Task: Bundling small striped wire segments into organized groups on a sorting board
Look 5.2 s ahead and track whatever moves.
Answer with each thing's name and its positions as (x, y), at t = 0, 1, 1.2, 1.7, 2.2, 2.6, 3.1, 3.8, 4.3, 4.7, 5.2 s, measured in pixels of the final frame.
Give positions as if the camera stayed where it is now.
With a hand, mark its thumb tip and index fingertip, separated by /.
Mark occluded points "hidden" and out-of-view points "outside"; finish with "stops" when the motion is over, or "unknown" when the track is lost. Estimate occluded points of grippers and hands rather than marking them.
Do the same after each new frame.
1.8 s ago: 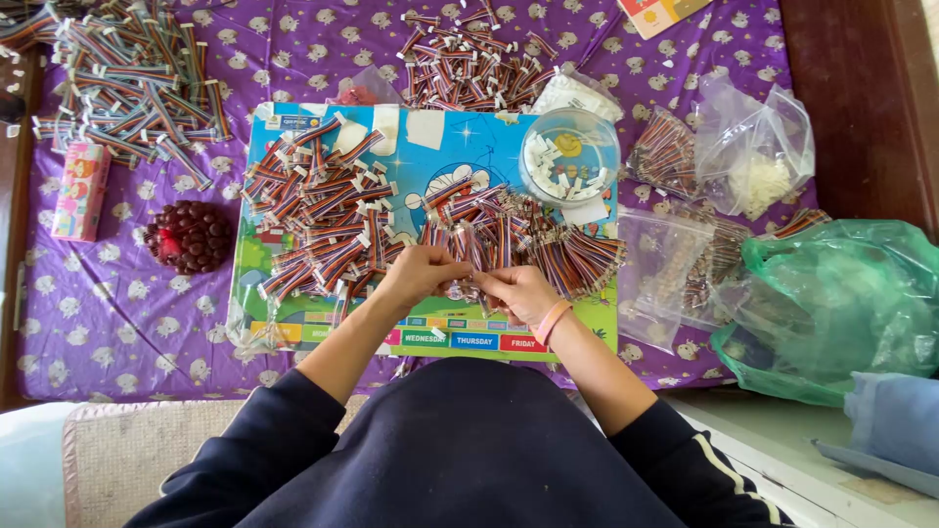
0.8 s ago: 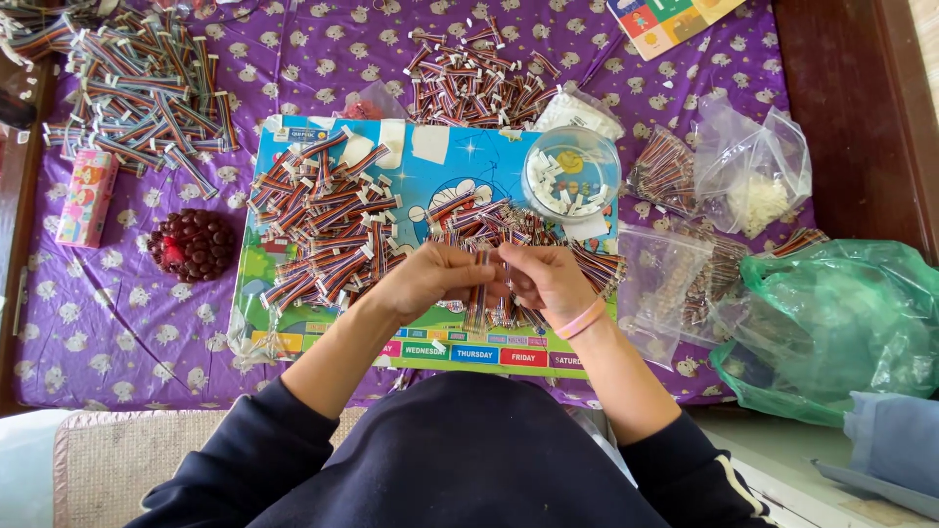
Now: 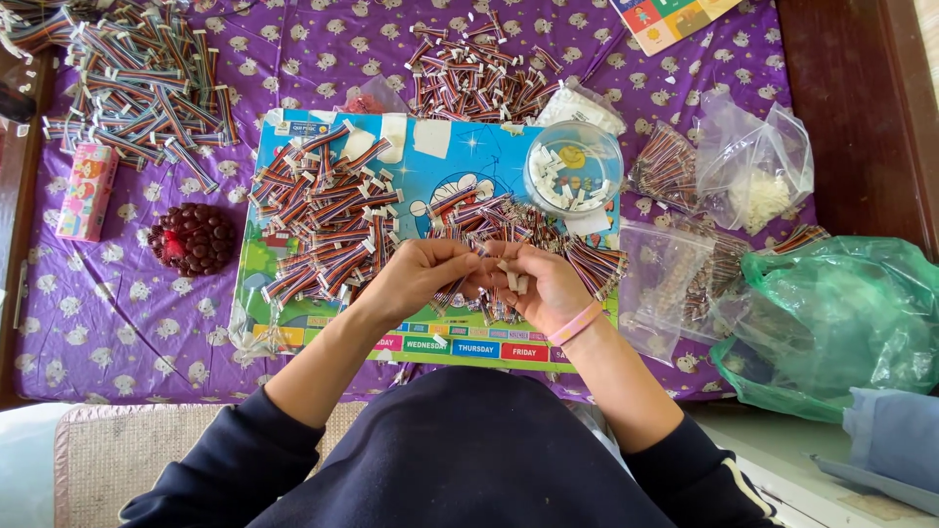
striped ribbon wire segment: (456, 285) (455, 305) (453, 307) (449, 304) (435, 300) (434, 299) (438, 302) (434, 305) (439, 291) (434, 293) hidden
handful of small white plastic connectors: (514, 279) (528, 303) (529, 305) (532, 305) (535, 305) (534, 306) (534, 311) hidden hidden hidden hidden
left hand: (480, 257)/(487, 270) (482, 293)/(488, 309) (481, 296)/(485, 311) (483, 293)/(490, 306) (471, 297)/(471, 306) (471, 297)/(474, 305) (472, 307)/(477, 310) (467, 308)/(474, 311) (473, 288)/(479, 299) (460, 292)/(471, 309) (413, 240)/(419, 254)
right hand: (506, 261)/(486, 247) (502, 277)/(487, 275) (496, 284)/(482, 275) (495, 296)/(481, 277) (497, 292)/(485, 273) (500, 293)/(486, 273) (498, 294)/(487, 277) (490, 298)/(485, 283) (485, 284)/(483, 271) (474, 291)/(474, 277) (488, 261)/(482, 252)

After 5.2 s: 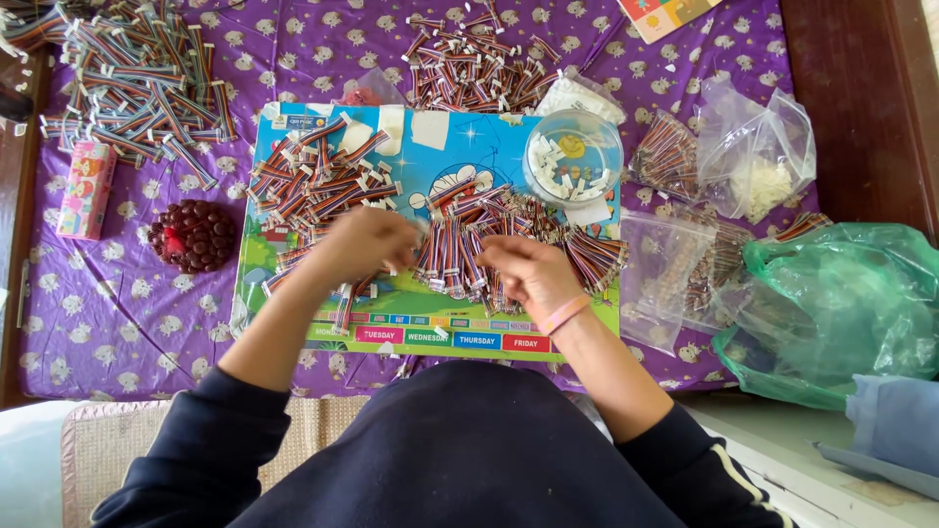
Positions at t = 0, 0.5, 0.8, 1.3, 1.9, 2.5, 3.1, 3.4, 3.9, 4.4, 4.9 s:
striped ribbon wire segment: hidden hidden (442, 255) (473, 240) (484, 275) (478, 306) (468, 294) (466, 297) (452, 283) (450, 300) (443, 301)
left hand: (412, 231)/(419, 246) (435, 263)/(424, 266) (439, 266)/(418, 271) (484, 259)/(479, 275) (495, 245)/(503, 263) (500, 283)/(501, 302) (502, 267)/(509, 271) (498, 268)/(505, 272) (479, 257)/(486, 258) (479, 287)/(488, 285) (479, 289)/(490, 288)
right hand: (487, 251)/(482, 243) (485, 261)/(474, 264) (473, 278)/(462, 280) (485, 267)/(474, 269) (514, 240)/(505, 261) (489, 248)/(476, 257) (504, 231)/(497, 253) (502, 239)/(505, 266) (514, 255)/(496, 242) (496, 273)/(486, 254) (485, 286)/(476, 265)

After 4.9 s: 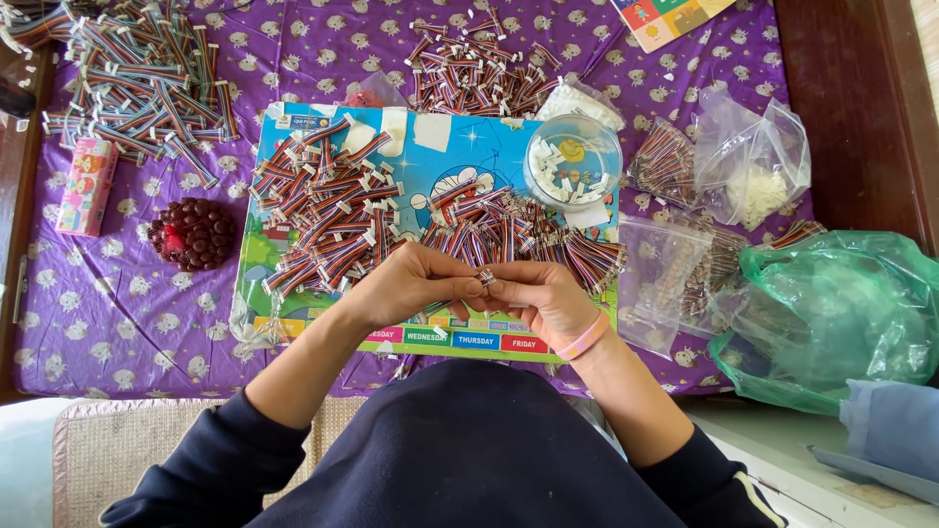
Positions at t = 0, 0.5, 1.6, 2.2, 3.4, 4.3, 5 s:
striped ribbon wire segment: (445, 301) (435, 299) (436, 297) (441, 284) (450, 266) hidden hidden
left hand: (480, 288)/(491, 288) (471, 297)/(480, 298) (472, 297)/(477, 303) (473, 268)/(479, 280) (468, 268)/(470, 267) (419, 252)/(410, 248) (466, 256)/(450, 258)
right hand: (486, 286)/(476, 266) (498, 294)/(486, 279) (492, 288)/(486, 278) (490, 276)/(491, 269) (487, 272)/(486, 263) (516, 246)/(507, 245) (488, 254)/(480, 258)

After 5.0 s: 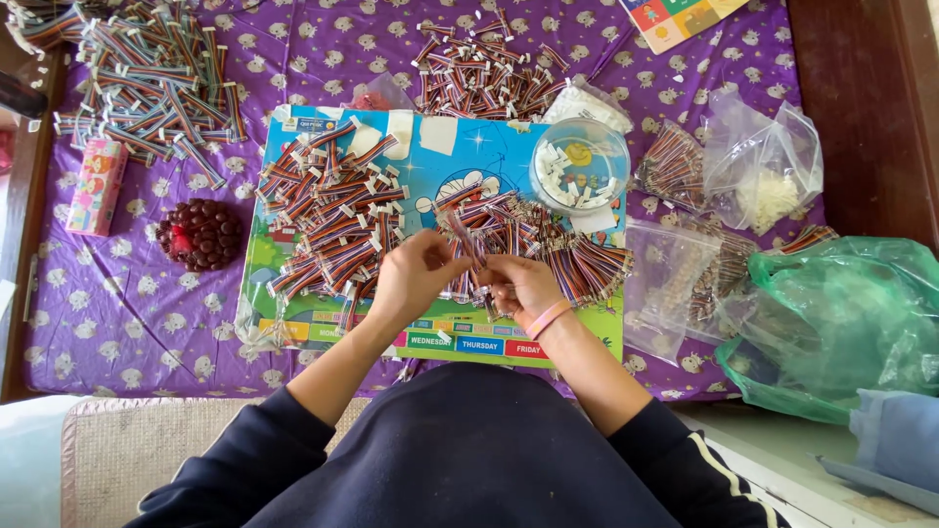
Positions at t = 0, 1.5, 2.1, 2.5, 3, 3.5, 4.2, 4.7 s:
striped ribbon wire segment: (465, 242) (455, 286) (446, 295) (448, 301) (434, 299) stops
handful of small white plastic connectors: hidden (511, 277) (517, 302) hidden hidden hidden hidden hidden
left hand: (467, 261)/(452, 263) (479, 266)/(487, 278) (478, 270)/(486, 282) (485, 299)/(493, 305) (472, 293)/(474, 303) (470, 296)/(475, 307) stops
right hand: (490, 258)/(482, 261) (510, 268)/(495, 255) (492, 287)/(480, 274) (494, 286)/(483, 277) (502, 285)/(488, 274) (503, 289)/(490, 276) (498, 296)/(487, 282) (496, 297)/(485, 285)

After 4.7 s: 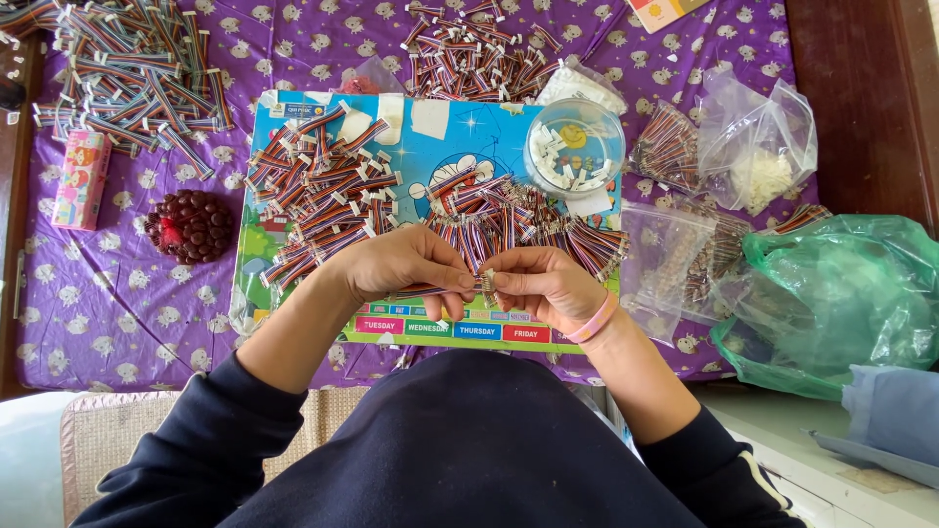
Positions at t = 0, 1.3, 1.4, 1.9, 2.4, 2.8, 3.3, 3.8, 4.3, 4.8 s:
striped ribbon wire segment: (433, 289) (447, 266) (448, 265) (446, 266) (448, 261) (443, 255) hidden hidden hidden hidden
left hand: (470, 286)/(476, 296) (485, 261)/(488, 276) (472, 237)/(479, 261) (472, 255)/(479, 278) (474, 255)/(478, 270) (464, 254)/(455, 271) (484, 267)/(451, 275) (470, 250)/(466, 260) (492, 251)/(491, 271) (477, 208)/(493, 211)
right hand: (497, 281)/(485, 269) (492, 266)/(490, 257) (492, 262)/(488, 252) (495, 260)/(491, 249) (486, 261)/(485, 253) (474, 256)/(475, 249) (513, 230)/(508, 229) (490, 273)/(490, 271) (485, 267)/(478, 277) (480, 277)/(481, 303)

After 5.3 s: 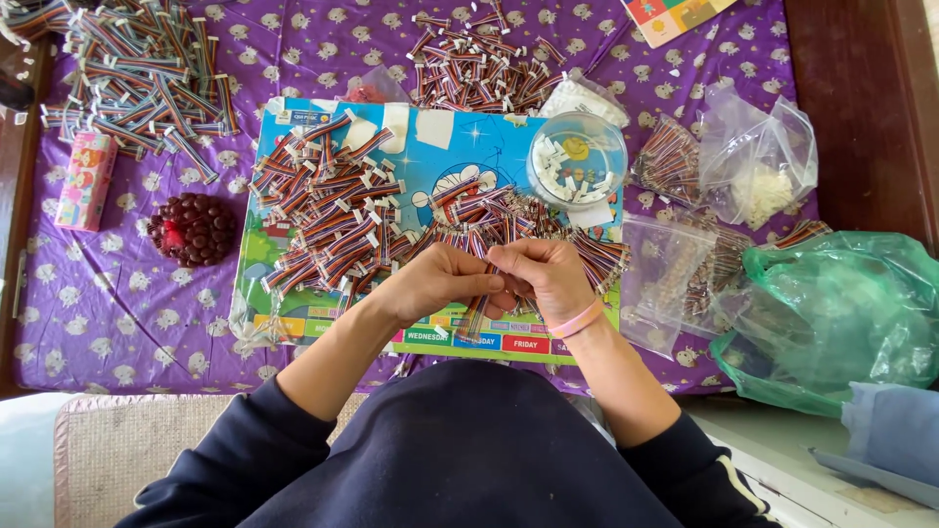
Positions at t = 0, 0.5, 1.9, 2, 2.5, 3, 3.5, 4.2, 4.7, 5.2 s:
striped ribbon wire segment: (478, 304) (462, 287) (449, 308) (449, 309) (430, 305) (429, 302) (430, 304) (438, 291) (435, 286) (347, 257)
left hand: (504, 284)/(509, 293) (489, 260)/(494, 266) (479, 299)/(487, 305) (483, 299)/(492, 306) (468, 301)/(474, 308) (467, 295)/(474, 303) (467, 298)/(475, 304) (470, 293)/(476, 308) (460, 281)/(473, 294) (381, 253)/(379, 246)
right hand: (492, 251)/(493, 262) (509, 241)/(498, 243) (494, 292)/(481, 277) (496, 293)/(482, 270) (498, 291)/(487, 280) (500, 290)/(488, 276) (492, 294)/(485, 282) (476, 291)/(477, 281) (473, 283)/(475, 275) (486, 294)/(492, 306)

